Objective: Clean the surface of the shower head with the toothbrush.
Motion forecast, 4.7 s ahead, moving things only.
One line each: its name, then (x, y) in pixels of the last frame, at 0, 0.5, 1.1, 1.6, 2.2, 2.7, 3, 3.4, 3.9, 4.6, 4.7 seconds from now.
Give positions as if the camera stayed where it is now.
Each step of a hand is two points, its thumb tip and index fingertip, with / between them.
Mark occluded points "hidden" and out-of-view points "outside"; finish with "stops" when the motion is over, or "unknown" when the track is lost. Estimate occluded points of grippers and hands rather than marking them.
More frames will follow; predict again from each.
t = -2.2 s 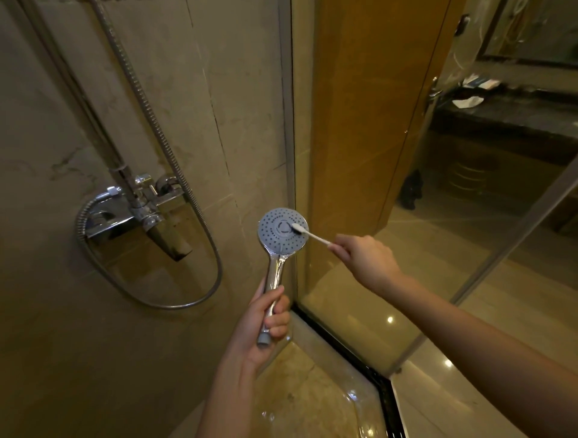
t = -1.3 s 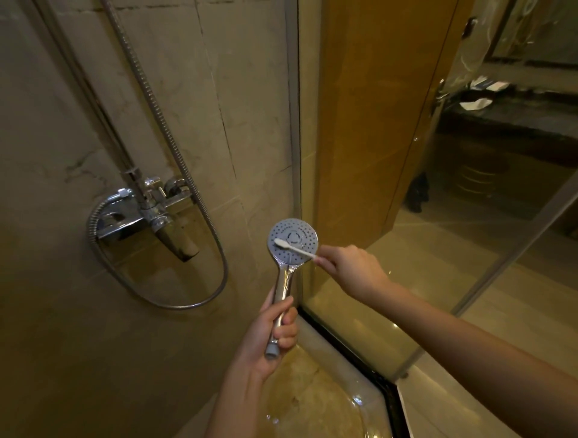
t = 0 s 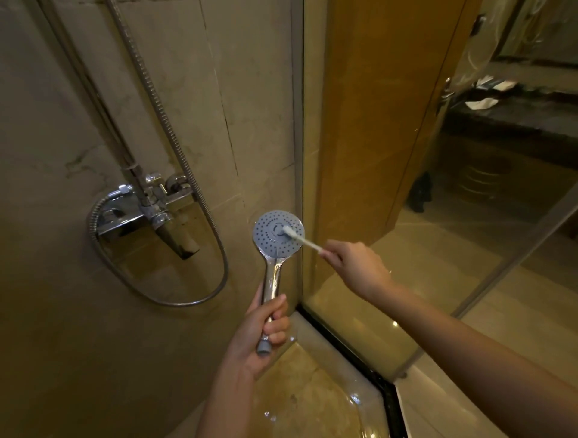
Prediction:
chrome handheld shower head: (275, 261) (280, 262) (283, 280) (259, 295) (145, 320) (58, 355) (44, 368) (13, 389) (36, 373) (82, 316) (106, 300)
white toothbrush: (309, 243) (319, 239) (290, 250) (289, 249) (225, 254) (117, 289) outside outside outside stops
left hand: (287, 300)/(280, 284) (295, 293)/(282, 295) (300, 321)/(283, 286) (282, 337)/(263, 302) (159, 360)/(160, 335) (61, 383)/(62, 402) (46, 398)/(48, 419) (12, 418)/(23, 428) (26, 406)/(49, 408) (70, 354)/(102, 353) (87, 343)/(130, 331)
right hand: (320, 252)/(328, 264) (326, 248)/(338, 261) (304, 256)/(311, 263) (299, 261)/(309, 275) (217, 269)/(234, 277) (90, 311)/(118, 323) outside outside outside (116, 285)/(102, 280) (169, 282)/(172, 271)

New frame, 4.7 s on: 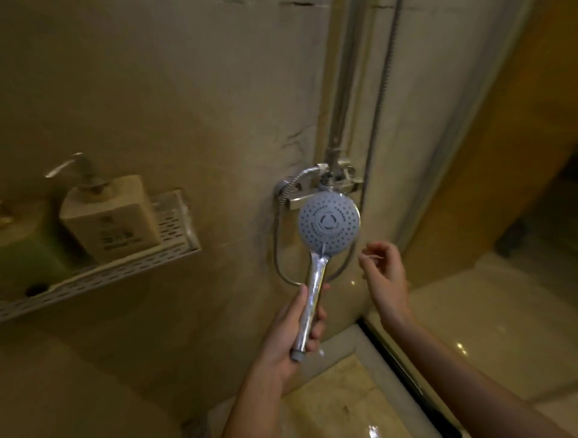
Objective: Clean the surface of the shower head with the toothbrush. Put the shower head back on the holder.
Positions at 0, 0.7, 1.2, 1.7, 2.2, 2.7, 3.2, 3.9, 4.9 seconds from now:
chrome handheld shower head: (320, 256) (461, 117) outside outside outside outside (467, 141) (427, 314) (402, 303)
flexible metal shower hose: (360, 221) (360, 221) (360, 221) (375, 19) outside (390, 106) (369, 266) (298, 395) (313, 369)
chrome faucet lever: (347, 219) (347, 219) (347, 219) (347, 219) (347, 219) (347, 219) (347, 219) (347, 219) (327, 213)
left hand: (309, 288)/(330, 289) (395, 162)/(403, 174) outside outside outside outside (448, 98)/(453, 110) (344, 245)/(345, 252) (348, 227)/(343, 242)
right hand: (360, 256)/(362, 247) (431, 138)/(432, 136) outside outside outside outside (435, 147)/(416, 144) (409, 316)/(403, 317) (390, 310)/(392, 312)

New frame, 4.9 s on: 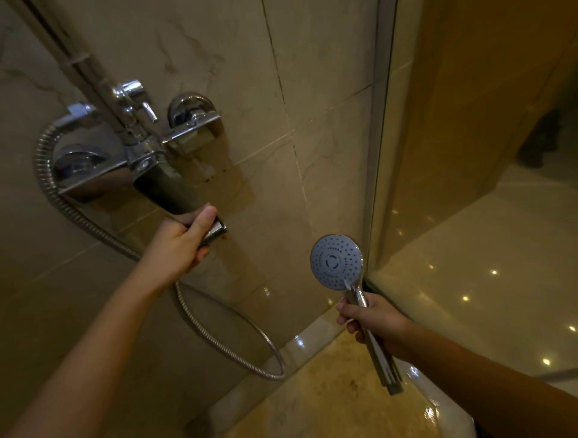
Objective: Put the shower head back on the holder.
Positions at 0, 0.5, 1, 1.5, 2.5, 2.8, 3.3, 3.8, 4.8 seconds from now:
chrome handheld shower head: (353, 293) (344, 282) (352, 292) (364, 274) (377, 269) (375, 275) (376, 275) (378, 284) (385, 279)
flexible metal shower hose: (275, 377) (237, 417) (272, 411) (304, 390) (309, 370) (312, 379) (313, 370) (322, 381) (322, 385)
chrome faucet lever: (170, 191) (171, 192) (184, 207) stops
left hand: (212, 206)/(224, 229) (213, 208)/(229, 240) (283, 274)/(285, 306) (345, 255)/(346, 276) (354, 247)/(348, 264) (372, 252)/(367, 267) (357, 256)/(353, 276) (366, 242)/(368, 267) (379, 264)/(380, 284)
right hand: (336, 307)/(338, 308) (327, 299)/(330, 300) (344, 277)/(338, 291) (364, 259)/(357, 286) (382, 253)/(370, 273) (377, 258)/(366, 275) (381, 260)/(368, 282) (381, 264)/(369, 287) (391, 262)/(377, 287)

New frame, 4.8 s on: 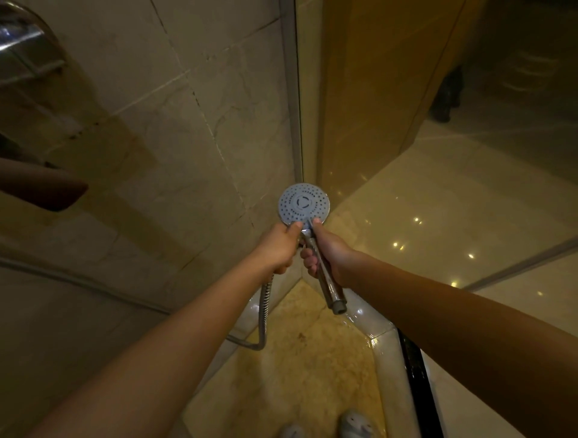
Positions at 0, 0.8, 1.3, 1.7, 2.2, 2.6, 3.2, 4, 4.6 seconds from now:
chrome handheld shower head: (308, 234) (312, 235) (306, 237) (304, 241) (311, 242) (310, 246) (309, 244) (276, 248) (310, 251)
flexible metal shower hose: (257, 347) (267, 347) (268, 349) (262, 338) (275, 347) (264, 345) (266, 351) (186, 367) (219, 353)
chrome faucet lever: (36, 176) (36, 176) (36, 176) (36, 176) (36, 176) (36, 176) (36, 176) (18, 145) (51, 160)
left hand: (299, 219)/(300, 238) (296, 220)/(300, 241) (292, 210)/(298, 229) (288, 218)/(290, 235) (291, 209)/(294, 225) (303, 221)/(308, 241) (283, 235)/(286, 255) (175, 164)/(168, 197) (210, 219)/(211, 241)
right hand: (313, 216)/(301, 243) (319, 216)/(305, 243) (313, 220)/(300, 246) (311, 224)/(301, 251) (316, 225)/(306, 251) (314, 229)/(304, 255) (314, 228)/(304, 254) (275, 228)/(267, 256) (297, 260)/(316, 244)

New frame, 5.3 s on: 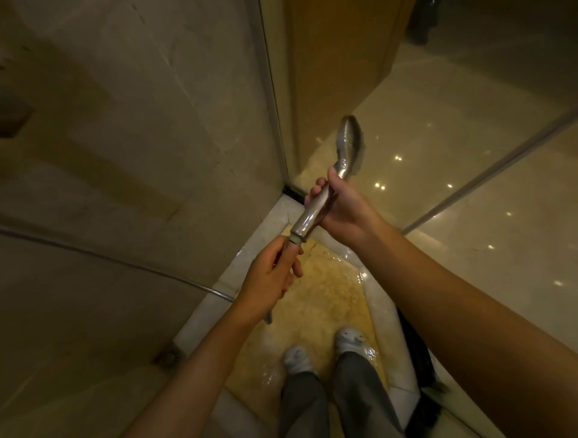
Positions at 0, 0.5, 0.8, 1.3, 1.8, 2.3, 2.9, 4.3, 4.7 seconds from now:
chrome handheld shower head: (339, 173) (342, 161) (354, 166) (347, 177) (355, 179) (360, 190) (366, 184) (370, 191) (379, 196)
flexible metal shower hose: (199, 286) (221, 272) (215, 280) (214, 278) (211, 279) (214, 290) (213, 281) (224, 287) (221, 291)
left hand: (295, 243)/(305, 252) (314, 256)/(322, 264) (316, 255)/(322, 264) (313, 266)/(325, 276) (315, 276)/(318, 271) (325, 285)/(321, 297) (317, 281)/(330, 280) (337, 292)/(339, 295) (326, 286)/(340, 289)
right hand: (324, 171)/(321, 175) (333, 178)/(327, 163) (333, 186)/(335, 174) (336, 210)/(327, 183) (336, 210)/(335, 182) (320, 209)/(326, 196) (335, 223)/(333, 200) (354, 224)/(341, 205) (356, 225)/(355, 205)

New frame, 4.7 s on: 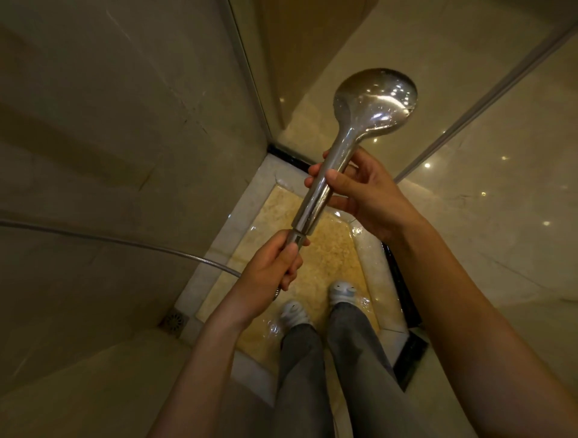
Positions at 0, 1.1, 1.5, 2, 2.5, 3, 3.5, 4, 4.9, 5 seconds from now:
chrome handheld shower head: (348, 140) (356, 145) (348, 151) (337, 144) (352, 147) (347, 137) (338, 143) (336, 133) (335, 96) (336, 96)
flexible metal shower hose: (185, 256) (186, 249) (177, 249) (181, 247) (183, 254) (184, 251) (170, 246) (156, 240) (154, 251) (158, 254)
left hand: (297, 242)/(312, 244) (301, 246)/(303, 256) (288, 245)/(295, 247) (293, 242)/(296, 252) (296, 243)/(295, 258) (301, 244)/(302, 256) (291, 239)/(288, 255) (288, 230)/(289, 238) (312, 212)/(327, 233) (313, 215)/(324, 234)
right hand: (323, 174)/(323, 153) (308, 166)/(322, 168) (314, 189)/(306, 168) (316, 182)/(304, 163) (310, 173)/(307, 175) (304, 178)/(315, 173) (307, 192)/(303, 174) (303, 187)/(290, 165) (294, 136)/(309, 139) (294, 141)/(314, 139)

